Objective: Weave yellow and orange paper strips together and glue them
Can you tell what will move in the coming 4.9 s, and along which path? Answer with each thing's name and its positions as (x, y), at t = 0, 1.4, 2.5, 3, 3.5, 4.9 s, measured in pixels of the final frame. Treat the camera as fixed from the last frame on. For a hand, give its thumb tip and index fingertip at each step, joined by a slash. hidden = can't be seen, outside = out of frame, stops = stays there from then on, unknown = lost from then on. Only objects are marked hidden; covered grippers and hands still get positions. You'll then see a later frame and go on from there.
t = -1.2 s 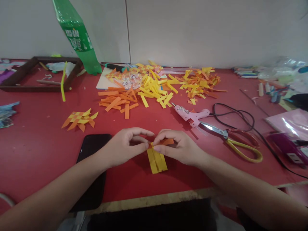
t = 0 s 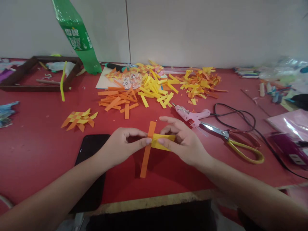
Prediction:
long creased orange paper strip: hidden hidden (147, 133) (135, 119) stops
left hand: (152, 142)/(150, 143) (141, 129)/(139, 122) (149, 137)/(151, 134) (133, 122)/(134, 117) (149, 148)/(153, 144) (152, 165)/(155, 146)
right hand: (159, 140)/(159, 120) (161, 138)/(178, 143) (161, 139)/(159, 129) (172, 121)/(171, 114) (164, 142)/(151, 143) (157, 133)/(161, 136)

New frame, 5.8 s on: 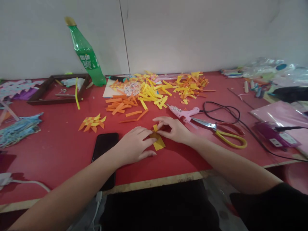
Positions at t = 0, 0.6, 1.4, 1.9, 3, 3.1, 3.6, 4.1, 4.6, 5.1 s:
left hand: (155, 153)/(156, 140) (154, 155)/(157, 141) (156, 156)/(156, 139) (153, 144)/(154, 142) (151, 137)/(148, 139) (150, 137)/(147, 138) (146, 132)/(145, 133) (146, 139)/(144, 126) (144, 135)/(145, 125) (142, 134)/(144, 125)
right hand: (158, 131)/(153, 121) (157, 129)/(153, 121) (158, 130)/(157, 129) (157, 137)/(156, 137) (159, 136)/(156, 138) (159, 137)/(157, 139) (159, 139)/(151, 138) (159, 138)/(150, 137) (159, 139)/(150, 140) (158, 138)/(151, 140)

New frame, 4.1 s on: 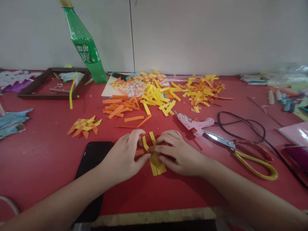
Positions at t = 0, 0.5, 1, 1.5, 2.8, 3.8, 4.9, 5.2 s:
long creased orange paper strip: (138, 127) (138, 127) (138, 127) (138, 127) (138, 127) (137, 126) (151, 155) (152, 154)
left hand: (146, 153)/(145, 137) (143, 147)/(146, 136) (142, 147)/(145, 135) (145, 149)/(146, 149) (146, 148)/(149, 144) (146, 148)/(150, 148) (139, 152)/(148, 157) (145, 156)/(144, 158)
right hand: (161, 155)/(151, 151) (161, 155)/(151, 156) (161, 154)/(151, 155) (160, 155)/(153, 157) (159, 158)/(150, 153) (152, 122)/(146, 123) (159, 154)/(158, 160) (162, 159)/(159, 161)

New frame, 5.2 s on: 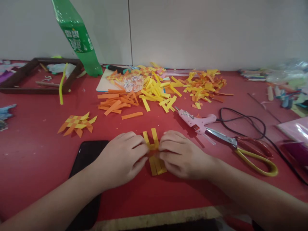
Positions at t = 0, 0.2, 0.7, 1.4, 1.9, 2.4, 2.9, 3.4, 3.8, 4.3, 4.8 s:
left hand: (146, 155)/(144, 157) (146, 155)/(145, 155) (144, 155)/(152, 152) (146, 153)/(149, 153) (142, 156)/(148, 153) (145, 152)/(150, 151) (145, 153)/(153, 150) (145, 153)/(152, 149) stops
right hand: (163, 159)/(160, 160) (165, 160)/(159, 160) (170, 160)/(163, 162) (174, 161)/(166, 165) (170, 159)/(163, 162) (169, 157)/(163, 160) (170, 145)/(166, 142) (167, 151)/(163, 150) (165, 153)/(163, 151) (162, 163)/(157, 158) (162, 169)/(154, 157)

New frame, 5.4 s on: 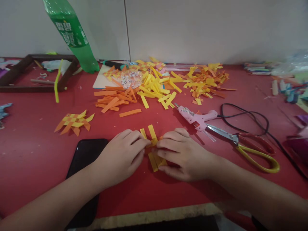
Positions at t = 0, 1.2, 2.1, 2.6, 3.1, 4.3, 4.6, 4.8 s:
yellow and orange paper weave: (153, 153) (155, 152) (156, 155) (155, 154) (152, 145) stops
long creased orange paper strip: (150, 150) (153, 148) (152, 148) (152, 151) (152, 152) (151, 156) stops
left hand: (142, 149)/(149, 146) (151, 164)/(150, 158) (148, 149)/(149, 142) (145, 156)/(148, 152) (149, 165)/(149, 151) (145, 157)/(149, 151) (147, 156)/(150, 151) (145, 157)/(148, 153)
right hand: (159, 167)/(156, 155) (164, 145)/(162, 143) (167, 141)/(172, 148) (162, 141)/(167, 135) (162, 160)/(155, 157) (158, 154)/(154, 153) (157, 155)/(154, 153) (158, 155)/(156, 155)

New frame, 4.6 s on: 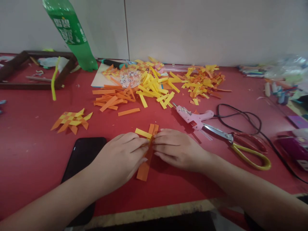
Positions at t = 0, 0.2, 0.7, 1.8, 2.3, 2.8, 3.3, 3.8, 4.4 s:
left hand: (145, 154)/(148, 150) (143, 155)/(147, 152) (142, 156)/(148, 149) (140, 155)/(149, 148) (141, 166)/(150, 153) (140, 164)/(150, 149) (145, 162)/(150, 149) (146, 158)/(151, 151) (144, 157)/(150, 150)

